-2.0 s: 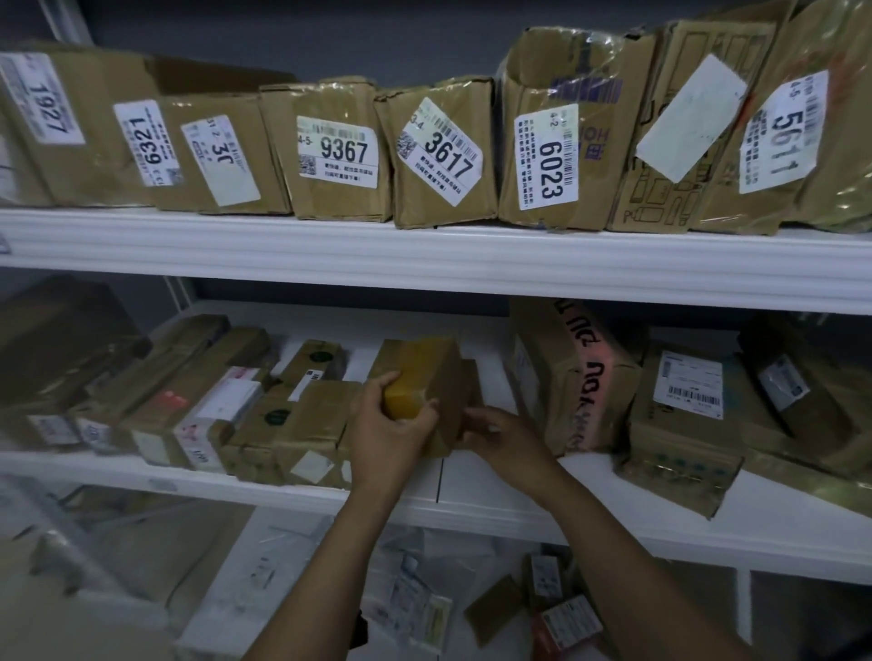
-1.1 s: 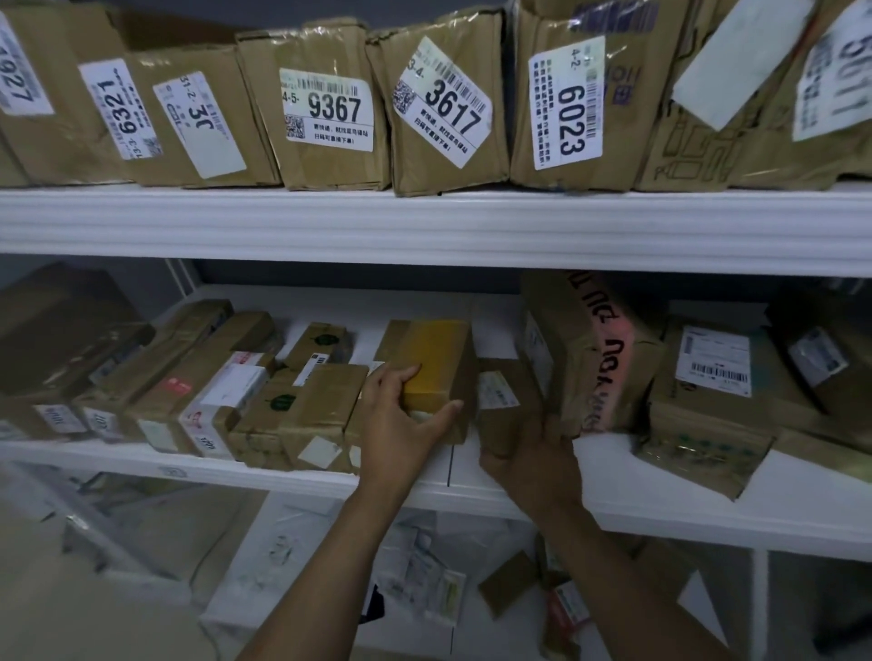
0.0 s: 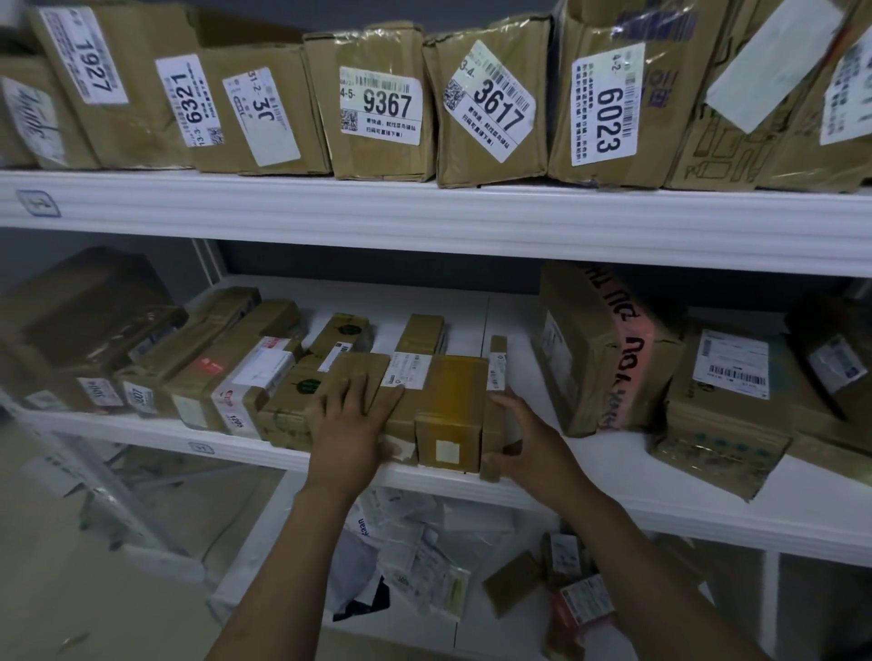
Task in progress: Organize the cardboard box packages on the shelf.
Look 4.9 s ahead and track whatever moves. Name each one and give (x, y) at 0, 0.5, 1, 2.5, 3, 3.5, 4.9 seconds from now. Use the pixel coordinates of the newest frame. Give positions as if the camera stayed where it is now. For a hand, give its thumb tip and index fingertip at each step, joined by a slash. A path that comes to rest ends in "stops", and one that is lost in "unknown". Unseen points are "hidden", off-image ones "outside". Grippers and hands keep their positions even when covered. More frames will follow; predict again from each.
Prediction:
thin flat cardboard box: (496, 402) (498, 396) (500, 379) stops
box with pink THANK YOU tape: (605, 348) (605, 348) (605, 348) (598, 370) (595, 372) (607, 487) outside
left hand: (394, 467)/(398, 394) (373, 433)/(379, 372) (319, 445)/(308, 374) (596, 327)/(563, 315) (602, 378)/(588, 367) (661, 579)/(585, 506) outside
right hand: (480, 460)/(486, 392) (480, 449)/(484, 385) (461, 455)/(463, 382) (663, 352)/(658, 341) (657, 393)/(645, 366) (673, 591)/(696, 497) outside

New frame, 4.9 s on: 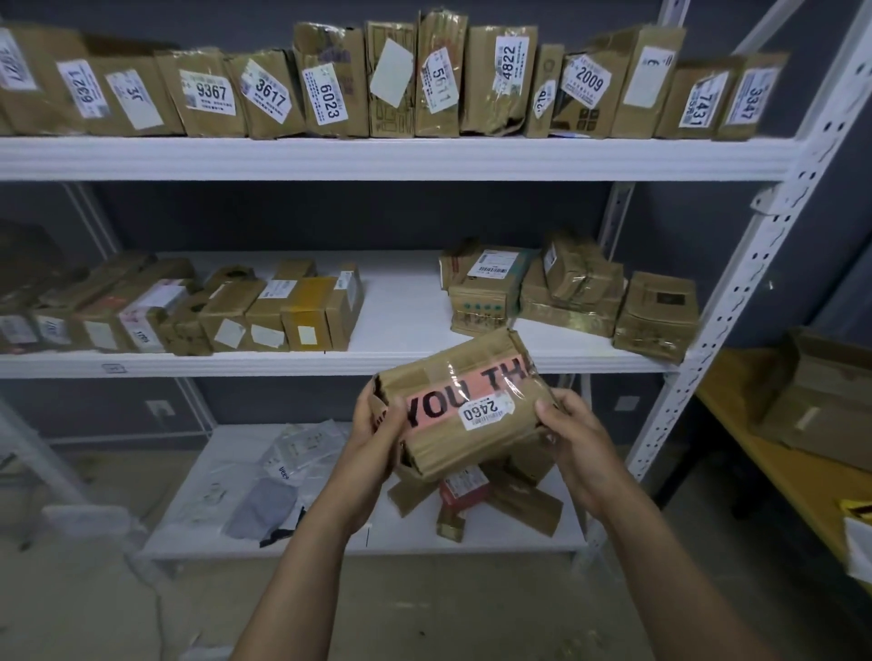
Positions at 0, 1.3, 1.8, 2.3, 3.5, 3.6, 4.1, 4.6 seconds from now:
box with pink THANK YOU tape: (461, 402) (375, 266) (276, 292) outside outside outside outside outside
small dark box labeled 3004: (38, 311) (38, 311) (38, 311) (38, 311) (20, 300) (34, 305) stops
long taped box labeled 3007: (89, 300) (89, 300) (89, 300) (89, 300) (78, 277) (93, 281) stops
left hand: (409, 395)/(400, 370) (369, 291)/(345, 247) (265, 317)/(240, 274) (24, 402)/outside outside outside outside outside
right hand: (535, 405)/(527, 402) (379, 268)/(413, 225) (298, 279)/(321, 229) (16, 343)/outside outside outside outside outside

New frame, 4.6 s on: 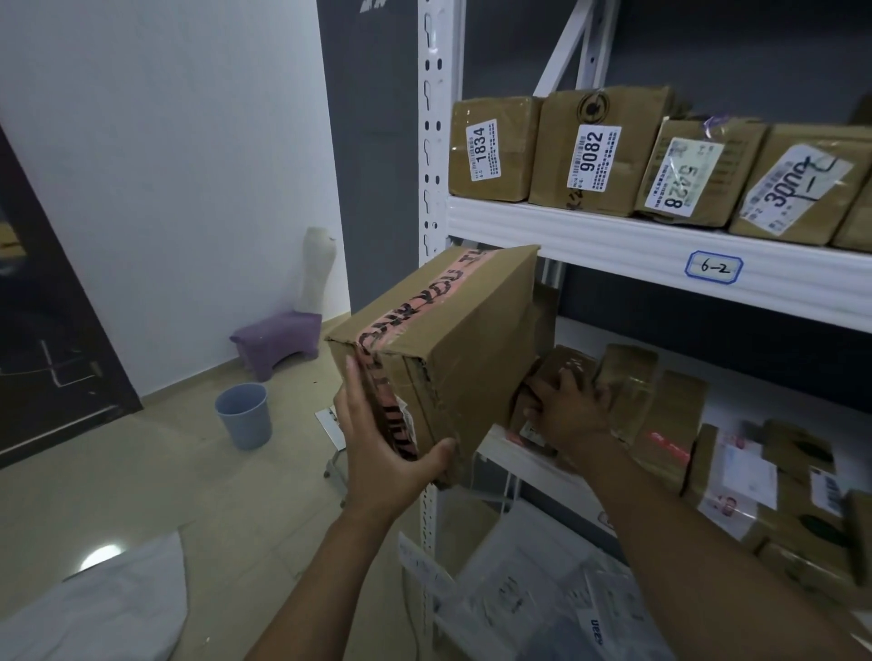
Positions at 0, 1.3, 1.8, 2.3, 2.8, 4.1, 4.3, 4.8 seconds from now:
box with pink THANK YOU tape: (436, 357) (509, 381) (514, 364) (528, 344) (531, 371) (557, 360) stops
small dark box labeled 3004: (552, 393) (602, 418) (601, 419) (602, 421) (593, 434) (609, 415) (610, 414) (618, 414)
long taped box labeled 3007: (620, 395) (668, 421) (673, 426) (660, 439) (660, 439) (676, 425) (676, 424) (678, 442)
left hand: (455, 432)/(353, 348) (529, 491)/(443, 377) (563, 455)/(474, 360) (576, 416)/(491, 333) (564, 431)/(490, 342) (574, 428)/(502, 338) (578, 429)/(505, 337) (479, 433)/(468, 381)
right hand: (527, 406)/(527, 377) (587, 437)/(581, 398) (614, 436)/(602, 416) (605, 391)/(609, 350) (555, 375)/(565, 315) (617, 432)/(609, 400) (607, 439)/(608, 399) (534, 455)/(556, 427)

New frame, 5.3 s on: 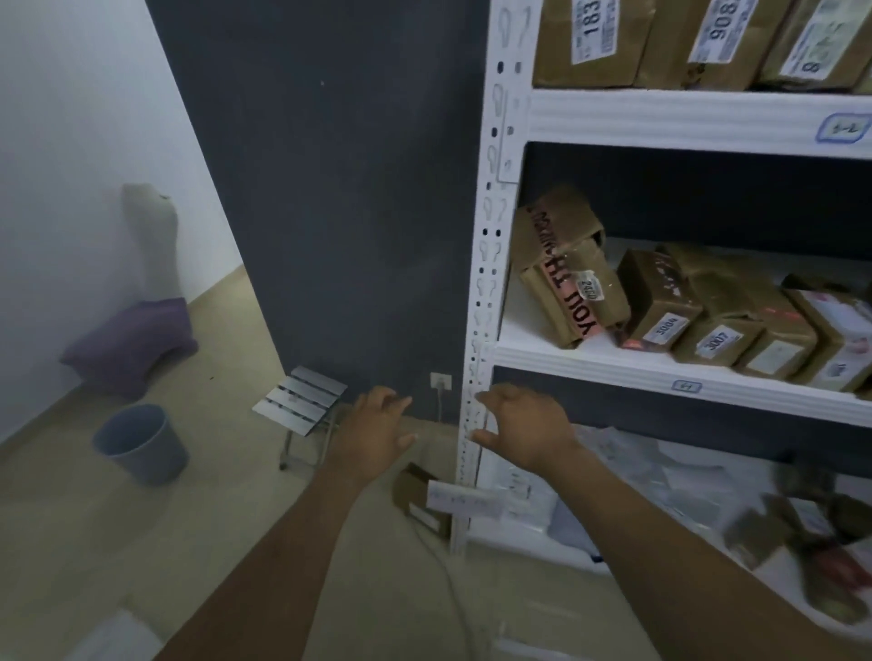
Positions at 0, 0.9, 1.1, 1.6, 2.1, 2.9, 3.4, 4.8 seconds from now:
large brown box with shipping label: (422, 499) (422, 499) (422, 499) (423, 499) (390, 483) (303, 385) (348, 454) (679, 410)
left hand: (416, 432)/(405, 393) (358, 440)/(365, 420) (375, 466)/(382, 448) (399, 494)/(416, 461) (372, 481)/(377, 455) (250, 352)/(256, 320) (291, 393)/(325, 337) (636, 412)/(594, 333)
right hand: (469, 429)/(476, 388) (381, 439)/(396, 421) (398, 476)/(406, 458) (415, 501)/(428, 480) (395, 485)/(412, 463) (328, 358)/(366, 335) (360, 459)/(406, 362) (766, 386)/(777, 374)

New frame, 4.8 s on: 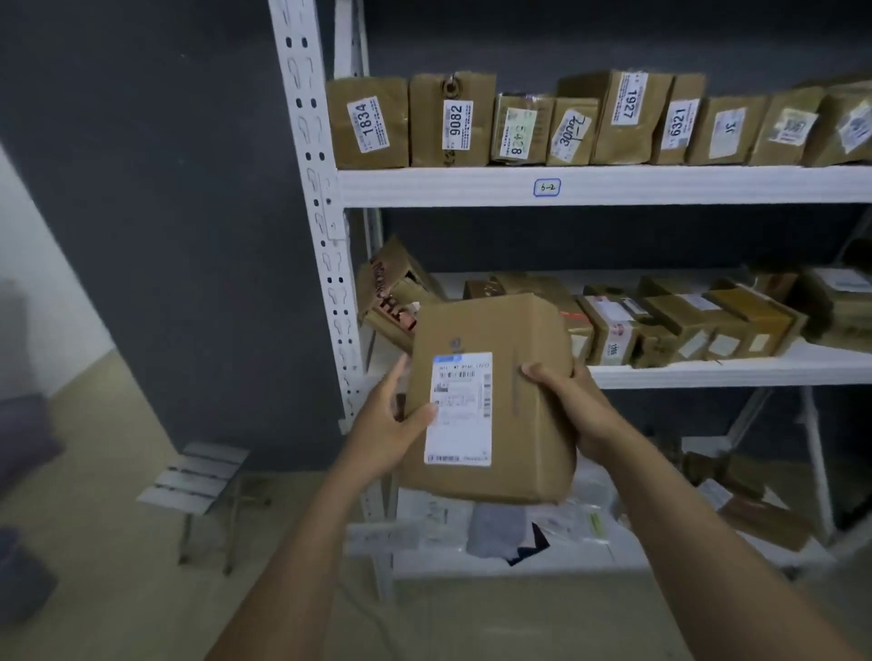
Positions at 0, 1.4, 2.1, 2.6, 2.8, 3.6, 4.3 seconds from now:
box with pink THANK YOU tape: (401, 290) (401, 290) (392, 299) (396, 314) (403, 313) (441, 292) (467, 294)
large brown box with shipping label: (488, 398) (335, 463) (281, 401) (283, 343) (284, 334) (401, 350) (414, 305)
left hand: (441, 403)/(409, 349) (368, 461)/(299, 360) (349, 388)/(242, 369) (341, 338)/(260, 313) (341, 328)/(258, 305) (467, 375)/(376, 329) (472, 316)/(422, 260)
right hand: (521, 366)/(542, 357) (396, 381)/(401, 391) (400, 338)/(402, 288) (388, 289)/(393, 269) (407, 294)/(409, 270) (480, 289)/(487, 276) (494, 290)/(504, 277)

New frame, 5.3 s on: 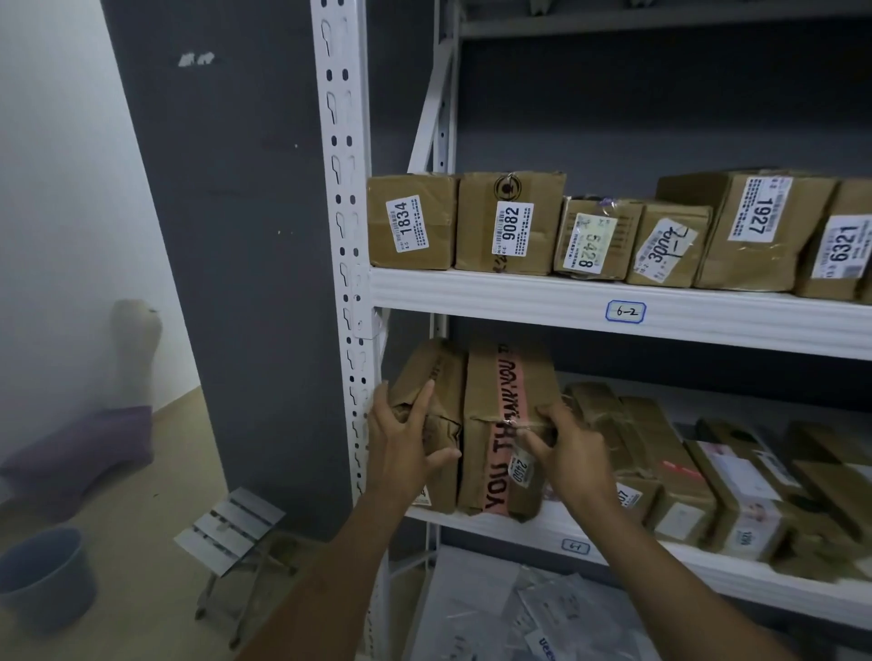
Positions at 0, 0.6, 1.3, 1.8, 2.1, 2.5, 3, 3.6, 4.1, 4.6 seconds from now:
box with pink THANK YOU tape: (508, 425) (499, 426) (488, 418) stops
small dark box labeled 3004: (547, 433) (547, 433) (547, 433) (556, 432) (558, 438) (559, 438) (565, 449) stops
long box with red mark: (669, 470) (669, 470) (665, 457) (666, 451) (666, 453) (667, 453) (674, 458) (667, 469) stops
left hand: (460, 449)/(428, 379) (474, 451)/(461, 369) (620, 459)/(636, 415) (602, 500)/(592, 424) (577, 468)/(596, 422) (582, 482)/(601, 432) (576, 492)/(603, 435) (628, 505)/(623, 442) (844, 556)/(829, 486) (834, 559)/(822, 497)
right hand: (521, 432)/(535, 415) (506, 433)/(519, 413) (653, 483)/(640, 451) (641, 500)/(632, 446) (632, 497)/(618, 432) (631, 491)/(616, 450) (636, 501)/(621, 454) (691, 519)/(686, 462) outside outside

